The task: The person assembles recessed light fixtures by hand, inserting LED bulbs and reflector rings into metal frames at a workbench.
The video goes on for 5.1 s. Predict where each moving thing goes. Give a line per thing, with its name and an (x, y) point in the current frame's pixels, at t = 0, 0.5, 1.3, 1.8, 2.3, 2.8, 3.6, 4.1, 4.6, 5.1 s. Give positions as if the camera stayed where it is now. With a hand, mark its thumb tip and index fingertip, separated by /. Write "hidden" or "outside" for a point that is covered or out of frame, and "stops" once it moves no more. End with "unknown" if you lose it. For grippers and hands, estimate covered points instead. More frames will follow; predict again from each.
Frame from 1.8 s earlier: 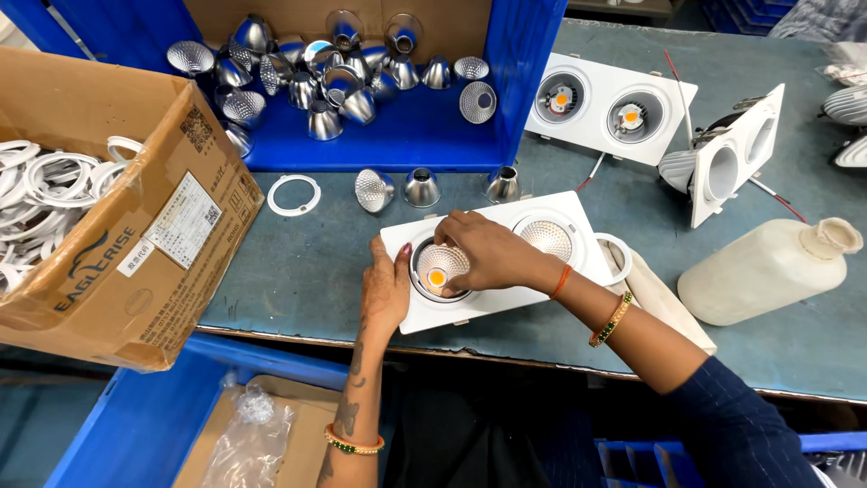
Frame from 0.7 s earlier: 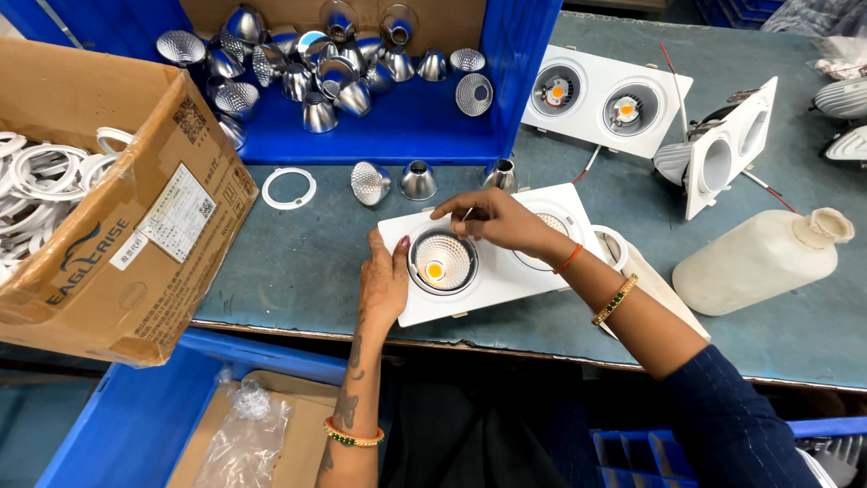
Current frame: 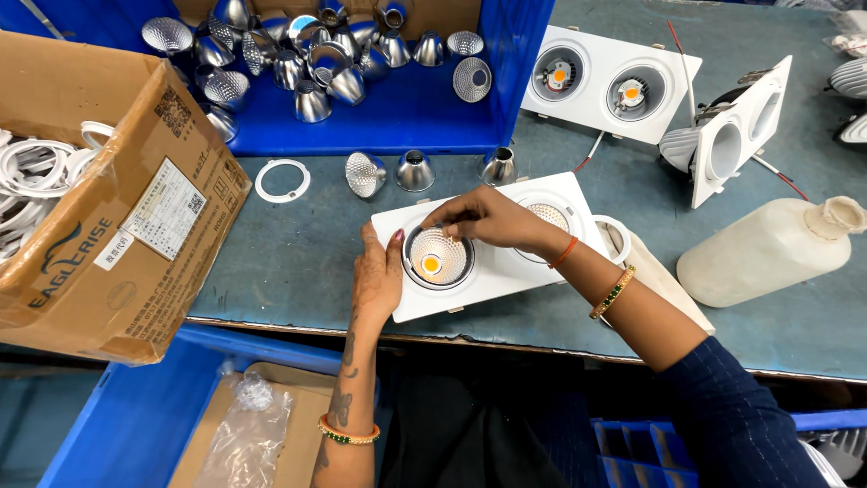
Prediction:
left hand: (399, 234)/(377, 218) (398, 235)/(377, 221) (398, 235)/(378, 222) (409, 256)/(423, 245) (435, 273)/(426, 252) (431, 271)/(422, 253) (436, 274)/(401, 241) (437, 274)/(398, 238) (437, 274)/(408, 242) (433, 272)/(410, 241)
right hand: (450, 236)/(425, 227) (443, 237)/(418, 225) (446, 238)/(421, 226) (452, 231)/(431, 221) (443, 247)/(431, 227) (438, 275)/(413, 209) (451, 281)/(421, 233) (456, 278)/(411, 243) (453, 278)/(412, 237) (467, 272)/(442, 228)

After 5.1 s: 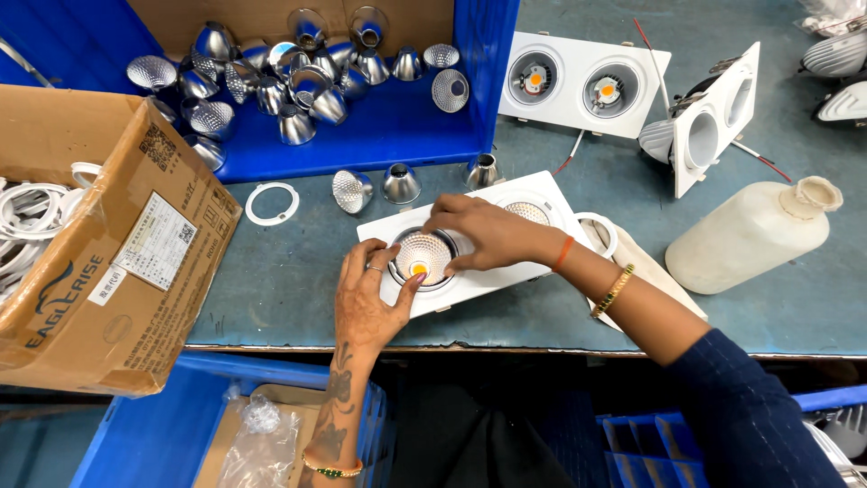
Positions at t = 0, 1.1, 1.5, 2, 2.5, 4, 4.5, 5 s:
clear glass lens disc: (423, 259) (420, 250) (423, 248) (429, 248) (426, 251) (426, 261) (347, 275) (369, 200)
left hand: (421, 278)/(396, 250) (417, 269)/(396, 244) (417, 265)/(399, 241) (432, 270)/(420, 229) (437, 276)/(430, 225) (384, 268)/(355, 252) (334, 275)/(326, 257) (379, 200)/(377, 207)
right hand: (454, 275)/(427, 234) (463, 251)/(445, 248) (467, 250)/(451, 249) (472, 242)/(451, 226) (466, 245)/(451, 236) (423, 281)/(439, 230) (443, 272)/(445, 251) (417, 303)/(416, 269)

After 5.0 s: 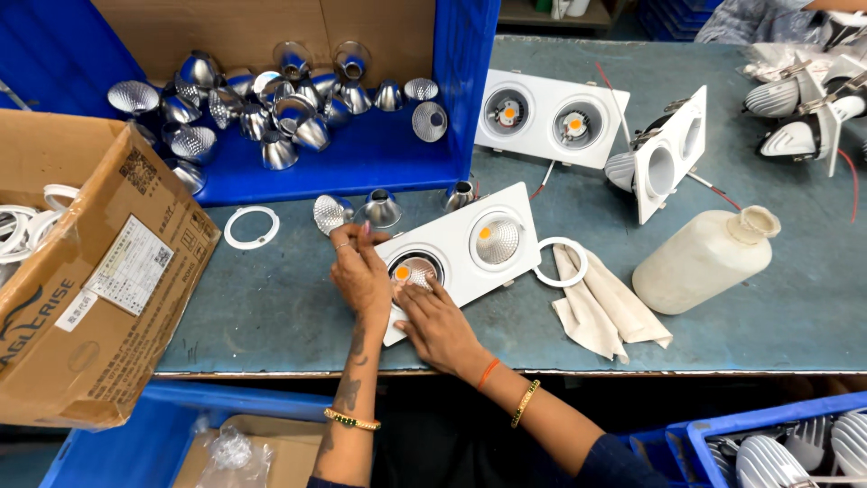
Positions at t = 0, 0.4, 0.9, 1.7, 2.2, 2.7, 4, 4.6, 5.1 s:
clear glass lens disc: (355, 225) (354, 220) (357, 216) (355, 215) (359, 217) (355, 217) (411, 208) stops
left hand: (365, 225)/(362, 232) (370, 230)/(363, 234) (368, 225)/(361, 230) (363, 227)/(357, 233) (365, 234)/(361, 244) (367, 228)/(362, 231) (399, 212)/(380, 218) (399, 212)/(378, 212) (399, 212)/(379, 210)
right hand: (400, 325)/(399, 291) (403, 319)/(403, 291) (397, 336)/(404, 295) (422, 284)/(423, 254) (417, 282)/(417, 273) (412, 282)/(404, 270) (414, 316)/(404, 297) (376, 331)/(391, 291) (413, 322)/(403, 298)

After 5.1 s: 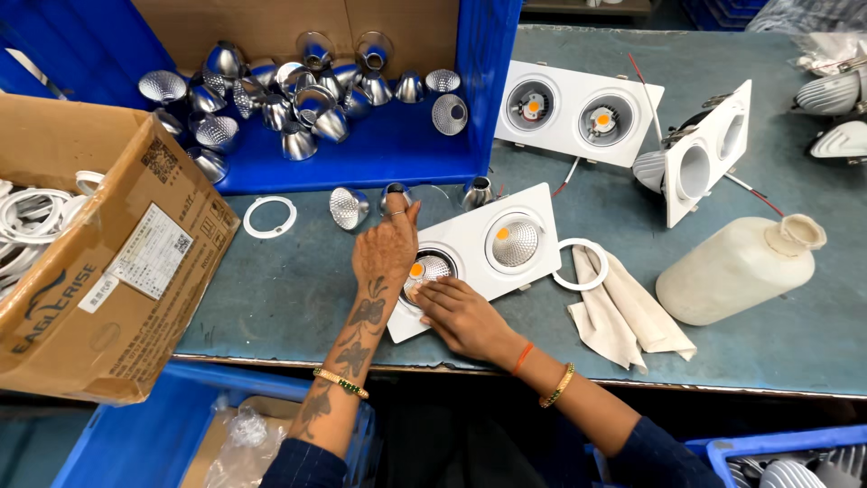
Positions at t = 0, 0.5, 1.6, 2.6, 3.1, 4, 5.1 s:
faceted silver reflector cup: (428, 277) (424, 278) (421, 278) (420, 277) (424, 275) (450, 292) (447, 295)
clear glass lens disc: (429, 206) (428, 203) (421, 202) (421, 204) (339, 249) (332, 260) (332, 260)
left hand: (417, 206)/(396, 202) (415, 203)/(395, 205) (409, 204)/(390, 204) (411, 205)/(390, 208) (322, 239)/(315, 243) (440, 285)/(424, 243) (430, 302)/(426, 242)
right hand: (426, 319)/(417, 294) (434, 259)/(434, 250) (424, 260)/(422, 251) (427, 260)/(421, 252) (391, 323)/(403, 286) (430, 332)/(444, 310) (449, 276)/(482, 261)

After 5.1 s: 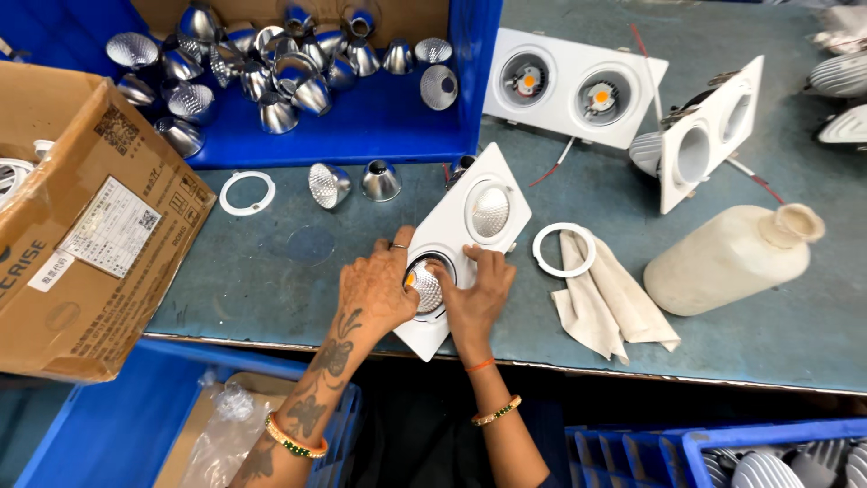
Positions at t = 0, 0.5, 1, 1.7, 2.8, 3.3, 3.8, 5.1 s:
faceted silver reflector cup: (427, 286) (426, 283) (426, 283) (423, 288) (242, 385) (221, 387) (249, 327) (480, 371)
clear glass lens disc: (310, 244) (310, 244) (310, 244) (310, 244) (291, 252) (306, 319) (326, 411) (491, 373)
left hand: (409, 293)/(407, 230) (409, 290)/(407, 228) (409, 288)/(406, 231) (418, 250)/(401, 213) (193, 404)/(239, 367) (168, 412)/(217, 368) (200, 354)/(242, 307) (465, 369)/(472, 335)
right hand: (430, 267)/(465, 251) (423, 266)/(436, 201) (417, 258)/(430, 204) (438, 274)/(441, 251) (269, 308)/(258, 274) (278, 273)/(267, 217) (294, 458)/(293, 376) (484, 415)/(491, 335)

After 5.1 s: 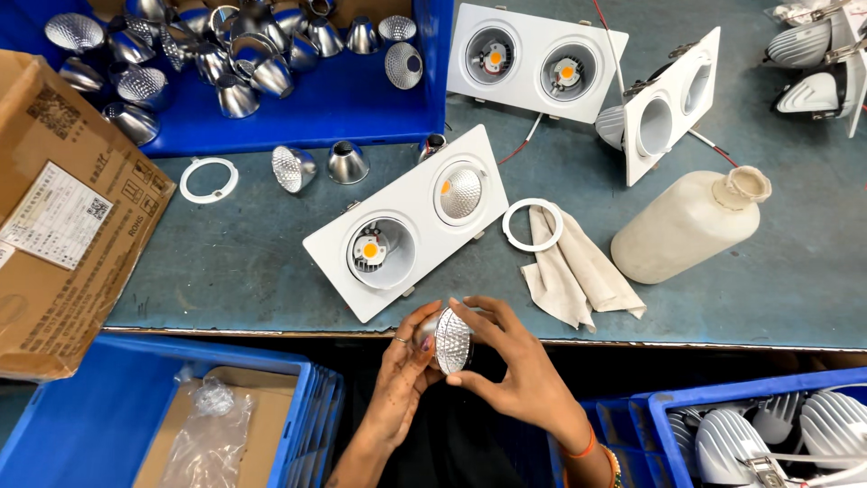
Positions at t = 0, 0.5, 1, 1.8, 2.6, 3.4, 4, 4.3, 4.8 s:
faceted silver reflector cup: (444, 339) (439, 333) (433, 334) (429, 334) (432, 346) (409, 345) (407, 346) (419, 339) (393, 334)
clear glass lens disc: (455, 340) (449, 332) (448, 335) (447, 335) (439, 355) (412, 354) (413, 360) (424, 348) (391, 338)
left hand: (429, 338)/(438, 306) (413, 328)/(431, 292) (426, 337)/(434, 297) (423, 339)/(430, 297) (440, 365)/(423, 306) (394, 363)/(392, 307) (431, 371)/(402, 317) (435, 355)/(401, 304) (406, 341)/(373, 305)
right hand: (448, 380)/(453, 302) (444, 378)/(457, 293) (436, 383)/(448, 295) (431, 384)/(443, 294) (441, 373)/(447, 325) (424, 357)/(435, 309) (411, 372)/(415, 334) (426, 340)/(426, 306) (407, 376)/(397, 317)

